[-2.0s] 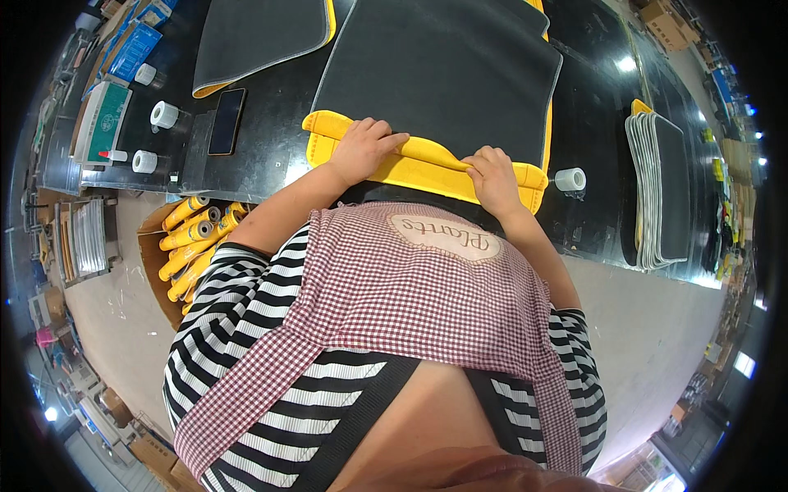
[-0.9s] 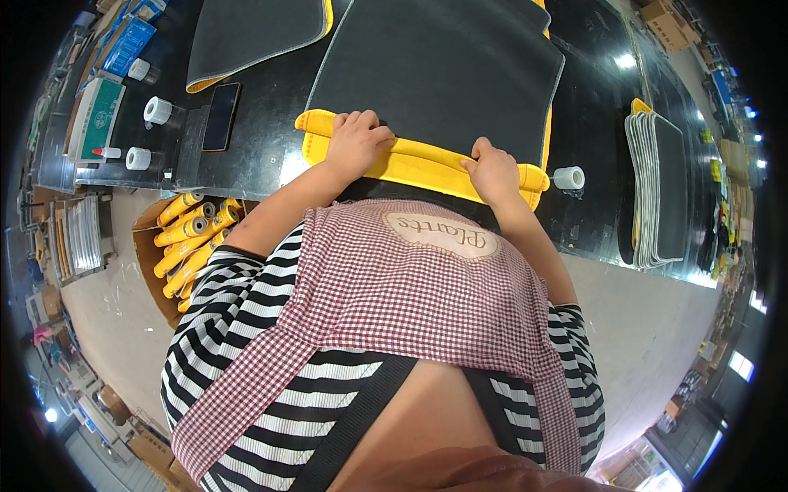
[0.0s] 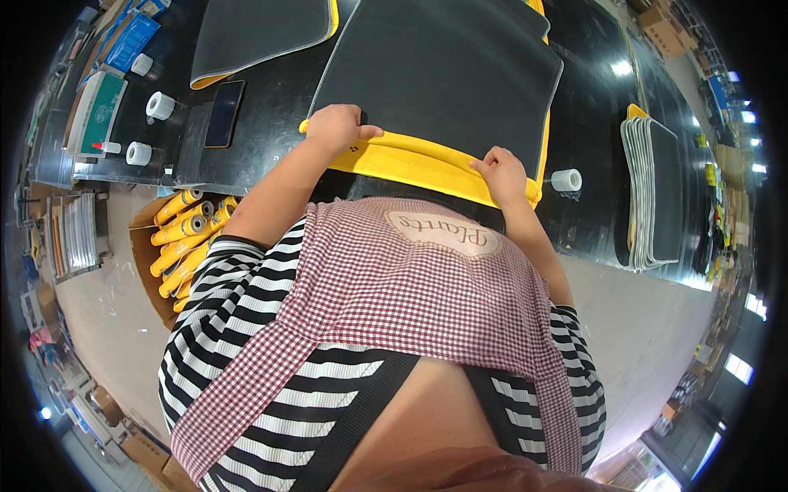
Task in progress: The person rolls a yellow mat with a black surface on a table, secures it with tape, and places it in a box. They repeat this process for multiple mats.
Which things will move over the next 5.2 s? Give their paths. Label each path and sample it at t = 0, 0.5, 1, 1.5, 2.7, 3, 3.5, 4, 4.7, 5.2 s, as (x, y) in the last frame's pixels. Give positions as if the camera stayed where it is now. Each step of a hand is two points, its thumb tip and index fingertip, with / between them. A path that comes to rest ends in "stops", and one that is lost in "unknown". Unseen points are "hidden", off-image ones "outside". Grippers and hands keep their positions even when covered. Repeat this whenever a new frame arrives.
yellow mat with black backing: (433, 86) (434, 82) (436, 84) (435, 82) (449, 46) (451, 46) (433, 104) (435, 87) (448, 44) (445, 89)
left hand: (377, 133)/(352, 129) (368, 128)/(346, 125) (367, 131)/(338, 126) (362, 145)/(356, 134) (423, 61)/(408, 41) (417, 82)/(413, 69) (401, 172)/(401, 154) (419, 110)/(419, 95) (448, 61)/(443, 50) (413, 124)/(411, 98)
right hand: (474, 164)/(488, 167) (492, 167)/(500, 170) (509, 180)/(498, 171) (504, 186)/(509, 179) (495, 110)/(503, 102) (495, 104)/(500, 97) (488, 194)/(495, 182) (481, 167)/(490, 140) (482, 84)/(499, 65) (471, 140)/(479, 117)

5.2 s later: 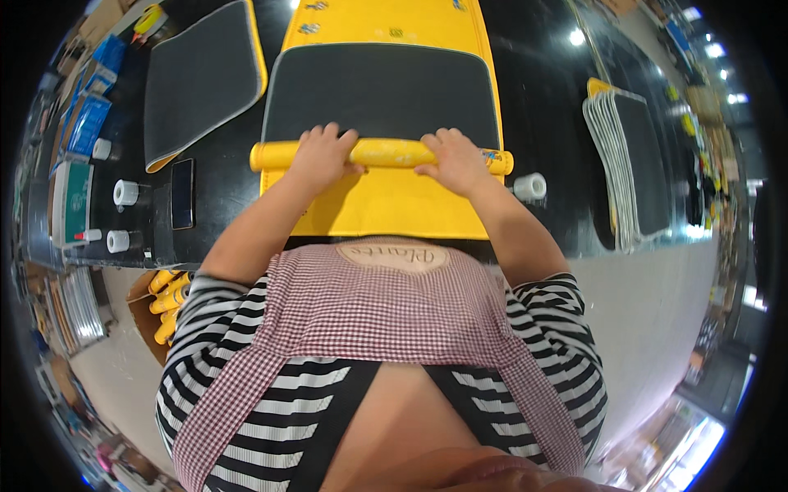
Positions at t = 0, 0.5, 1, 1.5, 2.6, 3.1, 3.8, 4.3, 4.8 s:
yellow mat with black backing: (383, 123) (373, 171) (367, 182) (381, 151) (387, 175) (383, 171) (388, 161) (380, 161) (372, 162)
roll of clear tape: (529, 187) (529, 187) (529, 187) (529, 187) (529, 187) (529, 187) (529, 187) (509, 150) (395, 153)
left hand: (358, 168)/(351, 141) (341, 213)/(335, 186) (283, 215)/(273, 204) (374, 170)/(364, 141) (369, 198)/(368, 161) (363, 192)/(370, 157) (376, 178)/(389, 145) (383, 179)/(391, 145) (393, 167)/(387, 132)
right hand: (421, 170)/(425, 142) (419, 216)/(417, 185) (486, 221)/(494, 200) (473, 165)/(482, 140) (406, 204)/(411, 166) (394, 196)/(409, 154) (553, 174)/(552, 159) (501, 147)/(499, 143) (393, 149)/(388, 144)

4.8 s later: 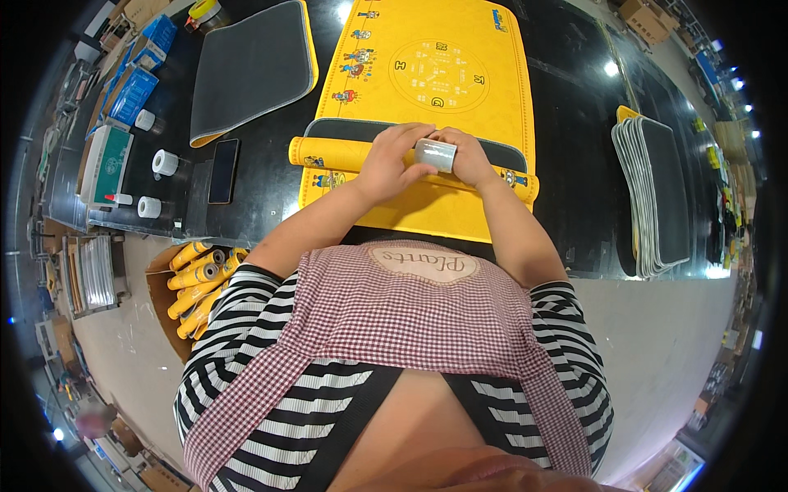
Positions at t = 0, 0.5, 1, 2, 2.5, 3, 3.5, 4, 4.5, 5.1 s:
yellow mat with black backing: (412, 161) (411, 186) (411, 176) (412, 168) (414, 169) (414, 147) (420, 115) (424, 89) (421, 155) (425, 85)
roll of clear tape: (435, 155) (424, 234) (418, 205) (416, 196) (423, 195) (430, 128) (425, 126) (441, 69) (429, 201) (436, 87)
left hand: (432, 166)/(431, 133) (428, 159)/(426, 154) (389, 183)/(400, 165) (399, 184)/(425, 149) (400, 183)/(413, 159) (398, 159)/(404, 138) (412, 124)/(414, 98) (414, 101)/(419, 76) (407, 160)/(410, 133) (421, 102)/(420, 79)
right hand: (433, 152)/(429, 148) (415, 214)/(448, 154) (417, 201)/(436, 140) (415, 192)/(434, 131) (417, 195)/(436, 137) (433, 127)/(426, 113) (424, 125)/(422, 105) (438, 79)/(436, 73) (430, 196)/(425, 168) (431, 92)/(431, 75)

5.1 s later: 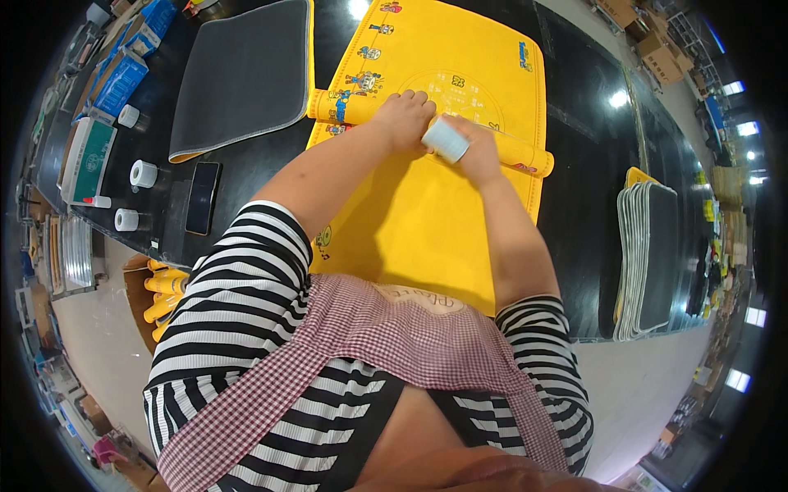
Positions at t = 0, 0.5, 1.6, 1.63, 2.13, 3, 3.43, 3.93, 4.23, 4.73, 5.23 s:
yellow mat with black backing: (431, 125) (332, 153) hidden hidden hidden hidden hidden hidden hidden hidden hidden
yellow mat with black backing: (425, 178) (425, 178) (420, 164) (421, 161) (409, 160) (461, 49) (416, 118) (419, 151) (421, 140) (421, 148) (414, 161)
roll of clear tape: (446, 140) (548, 271) (559, 266) (558, 268) (549, 281) stops
left hand: (424, 143)/(427, 115) (331, 185)/(310, 153) (294, 244)/(285, 231) (302, 244)/(289, 229) (352, 245)/(359, 232) (395, 119)/(389, 103) (297, 173)/(304, 169) (295, 265)/(297, 258) (308, 209)/(300, 208) (336, 201)/(343, 190) (372, 254)/(374, 232)
right hand: (438, 137)/(441, 116) (551, 268)/(549, 255) (574, 265)/(569, 269) (572, 267)/(573, 268) (401, 219)/(397, 206) outside (546, 193)/(543, 173) (510, 266)/(519, 247) (538, 254)/(522, 247) (459, 247)/(464, 222) (445, 269)/(445, 250)

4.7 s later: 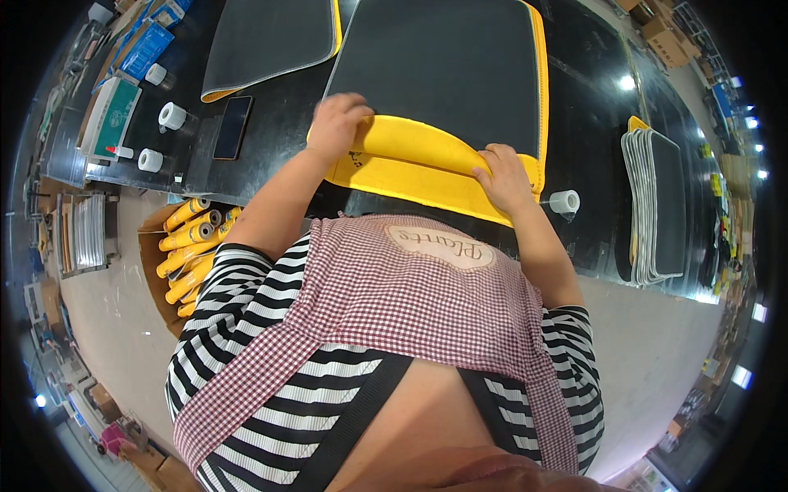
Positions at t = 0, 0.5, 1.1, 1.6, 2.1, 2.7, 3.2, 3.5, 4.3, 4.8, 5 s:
yellow mat with black backing: (436, 86) (430, 98) (429, 108) (430, 104) (430, 102) (430, 101) (430, 90) (429, 89) (435, 62) (440, 42) (441, 64)
left hand: (361, 124)/(368, 114) (394, 172)/(396, 152) (391, 175)/(395, 170) (390, 167)/(389, 160) (359, 160)/(364, 156) (355, 153)/(337, 148) (355, 151)/(352, 141) (357, 154)/(359, 147) (416, 77)/(410, 60) (413, 85)/(416, 61) (406, 119)/(412, 100)
right hand: (476, 168)/(479, 145) (464, 187)/(463, 168) (463, 193)/(461, 186) (469, 182)/(475, 182) (494, 189)/(480, 180) (497, 186)/(508, 184) (502, 181)/(506, 177) (502, 183)/(500, 166) (482, 129)/(492, 105) (479, 99)/(479, 75) (480, 136)/(480, 112)

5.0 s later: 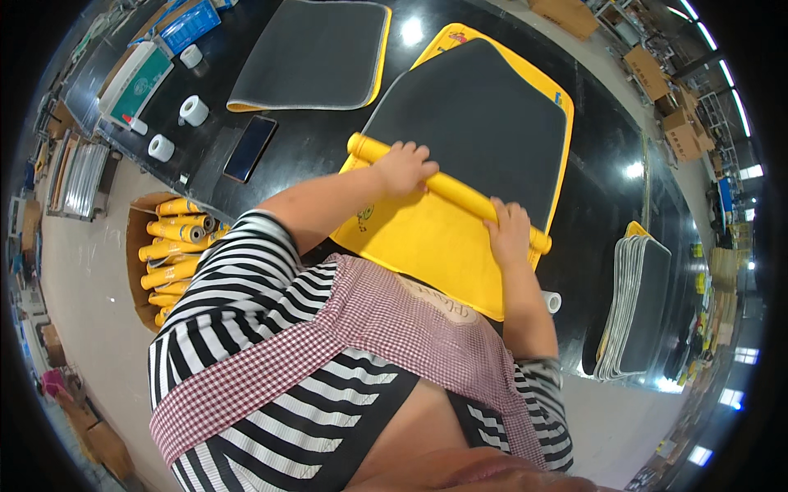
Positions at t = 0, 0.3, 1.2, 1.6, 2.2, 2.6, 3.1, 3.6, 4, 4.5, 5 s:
yellow mat with black backing: (470, 145) (448, 189) (441, 204) (458, 181) (470, 146) (431, 204) (434, 224) (427, 222) (453, 178) (463, 159) (442, 229)
left hand: (422, 192)/(433, 174) (397, 252)/(411, 230) (358, 239)/(370, 220) (429, 195)/(420, 156) (445, 178)/(460, 155) (403, 231)/(418, 216) (331, 205)/(328, 191) (343, 208)/(339, 192) (451, 196)/(456, 161) (442, 170)/(453, 147) (367, 206)/(367, 181)
right hand: (486, 225)/(494, 202) (489, 292)/(505, 272) (480, 306)/(496, 281) (499, 240)/(512, 216) (486, 187)/(498, 170) (468, 266)/(483, 240) (500, 305)/(514, 292) (466, 293)/(479, 267) (487, 208)/(499, 187) (475, 188)/(490, 162) (493, 271)/(515, 250)

